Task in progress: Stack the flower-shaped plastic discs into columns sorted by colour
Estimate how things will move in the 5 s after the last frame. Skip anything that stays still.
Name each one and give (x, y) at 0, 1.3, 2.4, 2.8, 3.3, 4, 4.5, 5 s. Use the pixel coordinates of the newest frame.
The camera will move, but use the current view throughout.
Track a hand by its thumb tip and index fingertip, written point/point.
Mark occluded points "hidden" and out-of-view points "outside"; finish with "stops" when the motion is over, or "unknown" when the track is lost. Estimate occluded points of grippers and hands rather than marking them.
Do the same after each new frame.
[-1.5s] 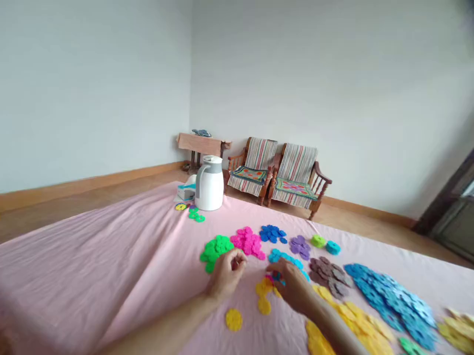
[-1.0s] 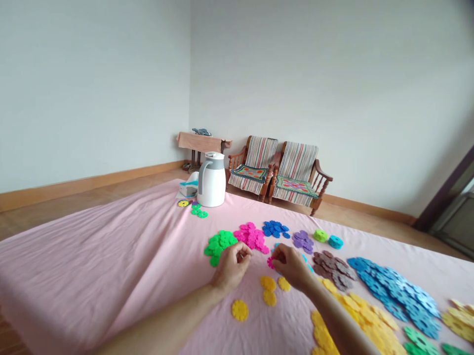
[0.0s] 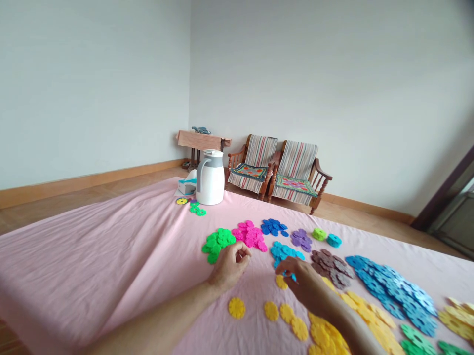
pile of bright green flower discs: (218, 244) (218, 244) (218, 244) (218, 244) (218, 244) (227, 243) (239, 264) (245, 273)
pile of golden yellow flower discs: (354, 323) (356, 333) (352, 329) (352, 332) (367, 331) stops
left hand: (247, 259)/(249, 260) outside/(331, 298) outside/(336, 309) outside/(336, 311) (266, 292)/(275, 276) (236, 257)/(233, 228) (246, 291)/(247, 254) (254, 311)/(250, 258)
right hand: (291, 278)/(278, 277) (345, 280)/(336, 283) (374, 297)/(352, 285) (361, 292)/(342, 286) (326, 284)/(313, 276) (272, 293)/(260, 293) (275, 292)/(263, 296) (283, 285)/(271, 288)

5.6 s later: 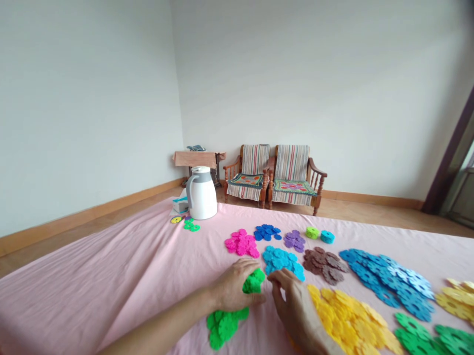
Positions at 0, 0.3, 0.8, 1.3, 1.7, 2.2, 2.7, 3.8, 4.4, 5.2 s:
pile of bright green flower discs: (233, 314) (237, 308) (243, 302) (274, 305) (265, 317) (258, 314) stops
green flower disc: hidden hidden hidden hidden hidden (252, 289) (240, 270) (216, 260) (215, 264) (215, 266)
left hand: (268, 304)/(265, 265) (257, 289)/(261, 274) (234, 352)/(241, 283) (281, 340)/(276, 278) (262, 287)/(266, 268) (253, 301)/(260, 289) (240, 268)/(247, 267) (214, 264)/(219, 260) (214, 266)/(221, 264) (210, 273)/(213, 266)
right hand: (276, 284)/(266, 288) (275, 282)/(268, 290) (280, 298)/(264, 283) (285, 311)/(280, 295) (300, 313)/(293, 310) (274, 304)/(264, 296) (289, 280)/(282, 280) (287, 288)/(280, 293) stops

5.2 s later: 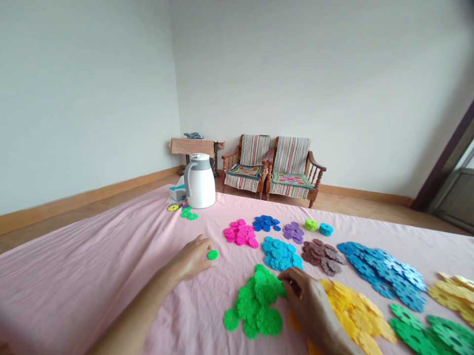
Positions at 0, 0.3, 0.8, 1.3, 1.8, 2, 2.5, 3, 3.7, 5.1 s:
green flower disc: (213, 255) (224, 266) (240, 275) stops
green flower disc: hidden hidden hidden (262, 272) (252, 279) (248, 268) (239, 274) hidden hidden hidden
left hand: (207, 262)/(211, 256) (218, 271)/(224, 266) (238, 281)/(249, 269) (258, 286)/(267, 286) (251, 291)/(260, 284) (250, 273)/(258, 277) (236, 271)/(247, 273) (235, 281)/(247, 275) (240, 288)/(247, 272) (243, 287)/(248, 272)
right hand: (283, 281)/(278, 286) (283, 282)/(278, 286) (282, 282)/(276, 287) (284, 282)/(277, 286) (284, 283)/(277, 288) (284, 283)/(277, 288) (284, 282)/(278, 287) (280, 307)/(266, 289) (277, 304)/(270, 295) (284, 274)/(284, 275)

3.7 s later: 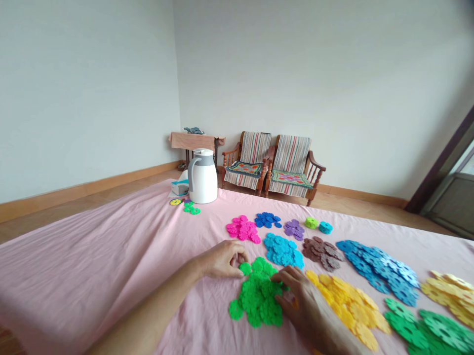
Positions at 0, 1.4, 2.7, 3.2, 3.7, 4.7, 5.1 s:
green flower disc: hidden hidden (259, 259) (244, 262) (245, 266) hidden hidden
left hand: (244, 281)/(250, 266) (246, 280)/(251, 266) (262, 264)/(260, 257) (244, 272)/(249, 263) (245, 278)/(256, 265) (246, 277)/(255, 274) (260, 267)/(268, 260)
right hand: (280, 296)/(273, 288) (287, 268)/(286, 270) (291, 268)/(289, 271) (290, 268)/(288, 272) stops

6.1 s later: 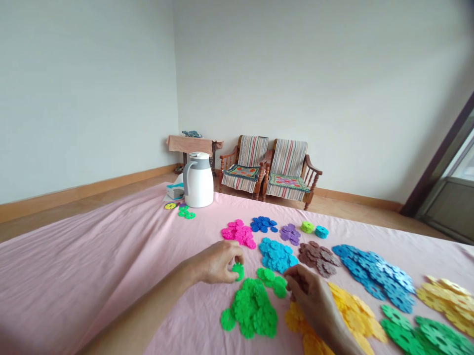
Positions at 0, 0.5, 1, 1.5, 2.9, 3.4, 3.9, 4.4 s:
green flower disc: hidden hidden (270, 274) (241, 260) hidden hidden hidden hidden
green flower disc: hidden hidden hidden hidden (261, 297) (243, 268) (239, 271) hidden
left hand: (235, 276)/(243, 270) (254, 277)/(259, 270) (272, 286)/(272, 273) (239, 269)/(246, 262) (264, 318)/(275, 307) (241, 277)/(248, 267) (235, 278)/(241, 271) (254, 298)/(259, 283)
right hand: (285, 278)/(282, 284) (290, 272)/(288, 277) (291, 270)/(290, 277) (290, 272)/(289, 279) (288, 275)/(285, 280) stops

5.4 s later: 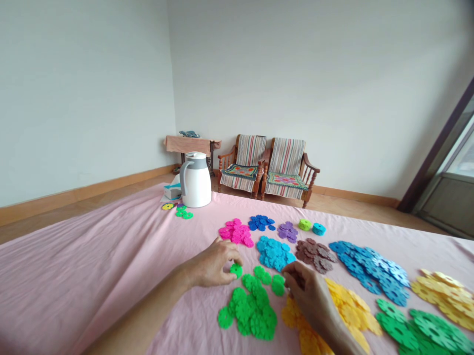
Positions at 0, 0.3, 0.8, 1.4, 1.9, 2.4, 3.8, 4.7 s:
green flower disc: hidden hidden (249, 281) (247, 277) (245, 274) (249, 274) (234, 270) (237, 270)
left hand: (237, 275)/(242, 271) (249, 291)/(254, 278) (250, 292)/(254, 286) (252, 298)/(253, 281) (252, 285)/(257, 275) (252, 278)/(253, 280) (237, 292)/(245, 268) (243, 287)/(249, 276)

